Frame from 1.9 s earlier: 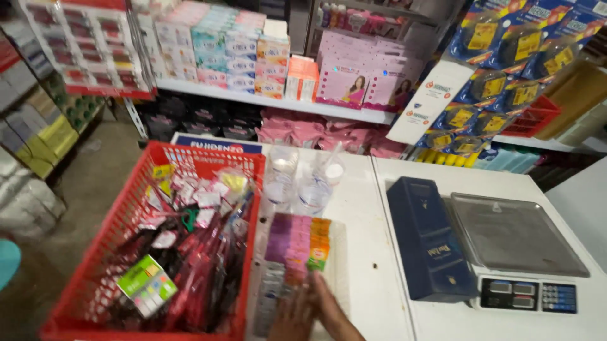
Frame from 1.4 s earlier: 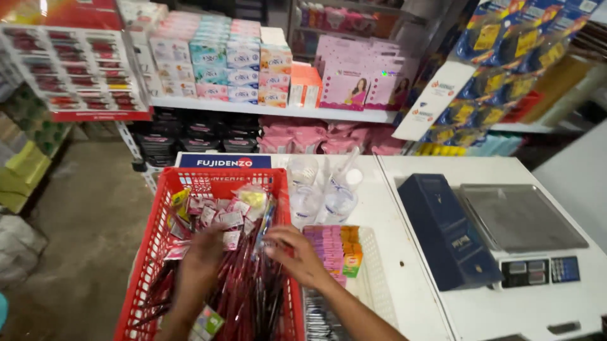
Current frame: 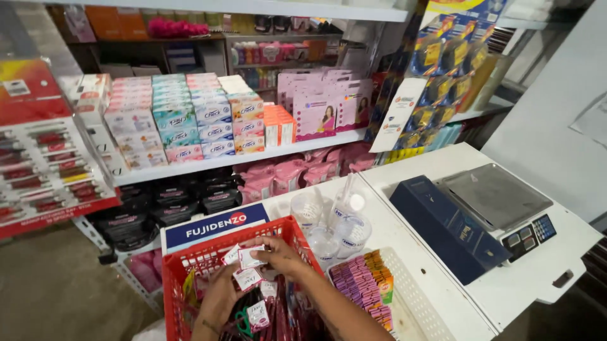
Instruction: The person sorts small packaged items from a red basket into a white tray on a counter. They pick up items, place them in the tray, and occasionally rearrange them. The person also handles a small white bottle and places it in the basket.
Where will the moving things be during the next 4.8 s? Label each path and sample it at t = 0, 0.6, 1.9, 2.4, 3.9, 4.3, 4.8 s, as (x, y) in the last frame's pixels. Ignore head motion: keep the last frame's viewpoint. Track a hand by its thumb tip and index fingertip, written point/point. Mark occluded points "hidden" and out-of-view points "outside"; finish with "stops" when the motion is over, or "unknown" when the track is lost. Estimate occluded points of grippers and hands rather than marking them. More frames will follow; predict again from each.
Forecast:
stack of pink and white Dove sachets: (249, 268) (228, 267) (234, 264) (241, 276) (238, 267) (254, 280) (227, 274)
left hand: (235, 265)/(242, 261) (219, 263)/(224, 258) (230, 260)/(230, 264) (226, 263)/(234, 267) (233, 249)/(231, 242) (241, 259)/(262, 266) (205, 252)/(237, 254)
right hand: (251, 254)/(245, 247) (247, 279)/(240, 273) (261, 244)/(258, 243) (247, 272)/(238, 246) (271, 276)/(265, 267) (256, 276)/(254, 262) (271, 279)/(270, 278)

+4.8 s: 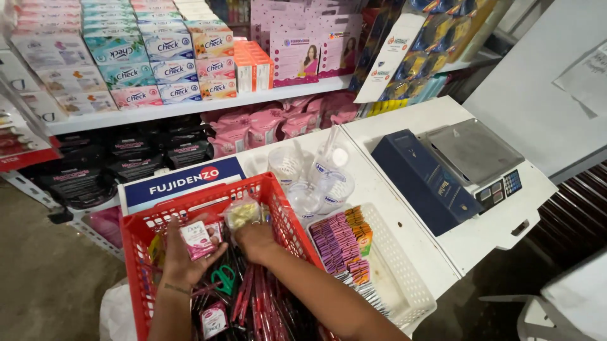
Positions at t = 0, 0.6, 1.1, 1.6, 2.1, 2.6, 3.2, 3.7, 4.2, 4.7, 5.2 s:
stack of pink and white Dove sachets: (197, 240) (214, 248) (205, 243) (177, 238) (177, 233) (161, 230) (184, 238) (212, 242) (172, 235) (166, 235) (189, 230)
left hand: (171, 217)/(208, 218) (194, 216)/(227, 231) (189, 213)/(215, 226) (157, 211)/(179, 216) (147, 213)/(176, 212) (175, 219)/(160, 213) (167, 212)/(189, 216) (200, 212)/(222, 222) (175, 215)/(181, 220) (159, 215)/(163, 216) (188, 214)/(189, 216)
right hand: (247, 242)/(245, 240) (210, 234)/(208, 228) (208, 269)/(198, 216) (225, 318)/(220, 296) (230, 210)/(231, 200) (203, 243)/(198, 241) (226, 220)/(221, 209) (214, 246)/(209, 226) (205, 237)/(194, 203) (205, 259)/(199, 243) (218, 227)/(213, 216)

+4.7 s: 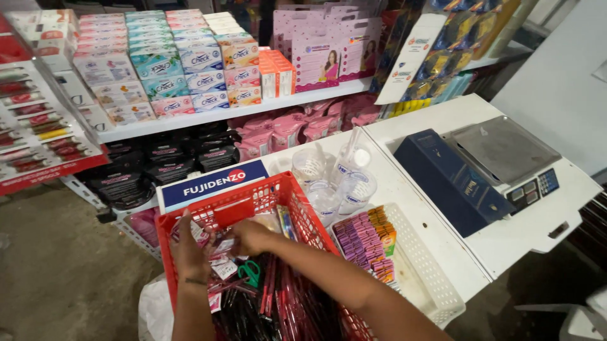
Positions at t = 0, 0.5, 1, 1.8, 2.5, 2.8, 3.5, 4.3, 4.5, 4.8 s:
stack of pink and white Dove sachets: (193, 232) (213, 228) (210, 229) (230, 237) (196, 234) (195, 236) (236, 231) (387, 251) (419, 264) (427, 281)
left hand: (187, 213)/(190, 215) (212, 212)/(214, 215) (203, 215)/(210, 220) (214, 214)/(232, 221) (187, 219)/(187, 214) (189, 217)/(190, 216) (241, 232)/(237, 218) (392, 254)/(386, 221) (423, 264)/(411, 230) (437, 278)/(422, 254)
right hand: (229, 256)/(223, 241) (240, 225)/(235, 215) (233, 230)/(226, 218) (234, 229)/(230, 223) (227, 264)/(216, 257) (232, 248)/(229, 245) (242, 246)/(223, 201) (397, 264)/(385, 239) (423, 279)/(415, 252) (432, 290)/(423, 266)

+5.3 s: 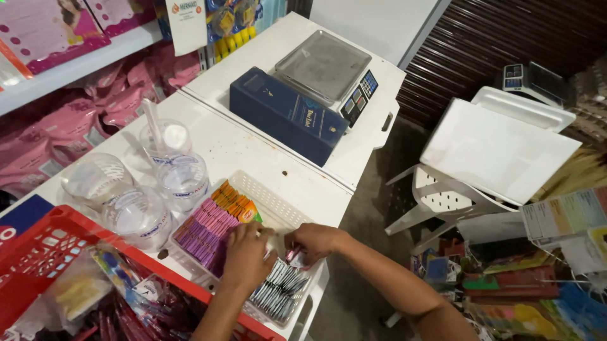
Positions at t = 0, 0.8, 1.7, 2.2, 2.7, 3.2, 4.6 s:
stack of pink and white Dove sachets: (295, 254) (258, 223) (263, 219) (261, 219) (271, 226) (270, 221) (277, 219)
left hand: (275, 250)/(272, 229) (255, 250)/(250, 233) (263, 252)/(254, 233) (265, 251)/(255, 230) (267, 251)/(257, 230) (268, 251)/(258, 229) (275, 244)/(265, 227)
right hand: (306, 265)/(292, 251) (264, 236)/(251, 219) (274, 231)/(268, 211) (263, 216)/(260, 205) (276, 219)/(271, 196) (281, 227)/(270, 211) (284, 234)/(280, 198)

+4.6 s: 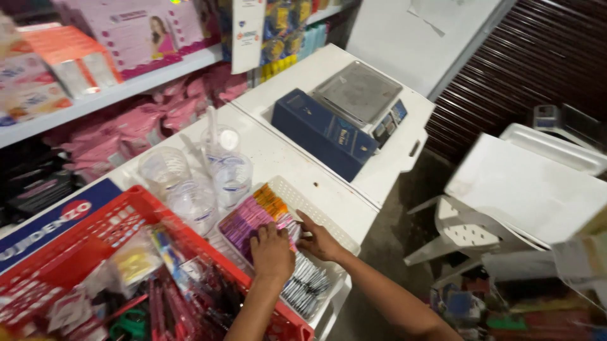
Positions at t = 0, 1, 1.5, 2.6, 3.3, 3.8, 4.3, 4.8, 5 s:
stack of pink and white Dove sachets: (293, 229) (214, 252) stops
stack of pink and white Dove sachets: hidden (39, 317) (35, 315) outside (14, 315) outside outside (4, 322) outside
left hand: (290, 250)/(282, 233) (11, 306)/(15, 305) (16, 301)/(18, 298) outside outside/(21, 294) outside outside outside/(8, 295) outside
right hand: (299, 243)/(298, 209) (130, 295)/(120, 282) (157, 273)/(155, 269) outside/(27, 332) (14, 291)/(3, 285) (32, 285)/(34, 286) (43, 302)/(49, 297) outside (24, 286)/(15, 278)

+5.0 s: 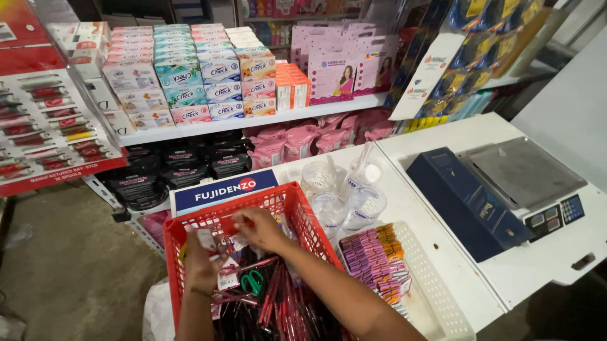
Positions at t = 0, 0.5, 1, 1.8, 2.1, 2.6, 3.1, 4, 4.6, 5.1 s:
stack of pink and white Dove sachets: (206, 242) (201, 246) (197, 245) (203, 250) (215, 244) (188, 237) (193, 240) (203, 242) (199, 240) (199, 237)
left hand: (188, 228)/(211, 230) (174, 230)/(204, 226) (172, 232)/(201, 227) (185, 230)/(204, 236) (210, 229)/(225, 228) (196, 227)/(196, 222) (185, 225)/(194, 226) (198, 227)/(203, 228) (185, 228)/(197, 226) (208, 231)/(203, 224)
right hand: (235, 226)/(233, 218) (243, 260)/(245, 248) (236, 262)/(237, 238) (226, 223)/(224, 224) (226, 234)/(218, 228) (219, 261)/(208, 242) (229, 240)/(226, 230) (224, 248)/(228, 248) (231, 224)/(233, 227) (220, 234)/(224, 233)

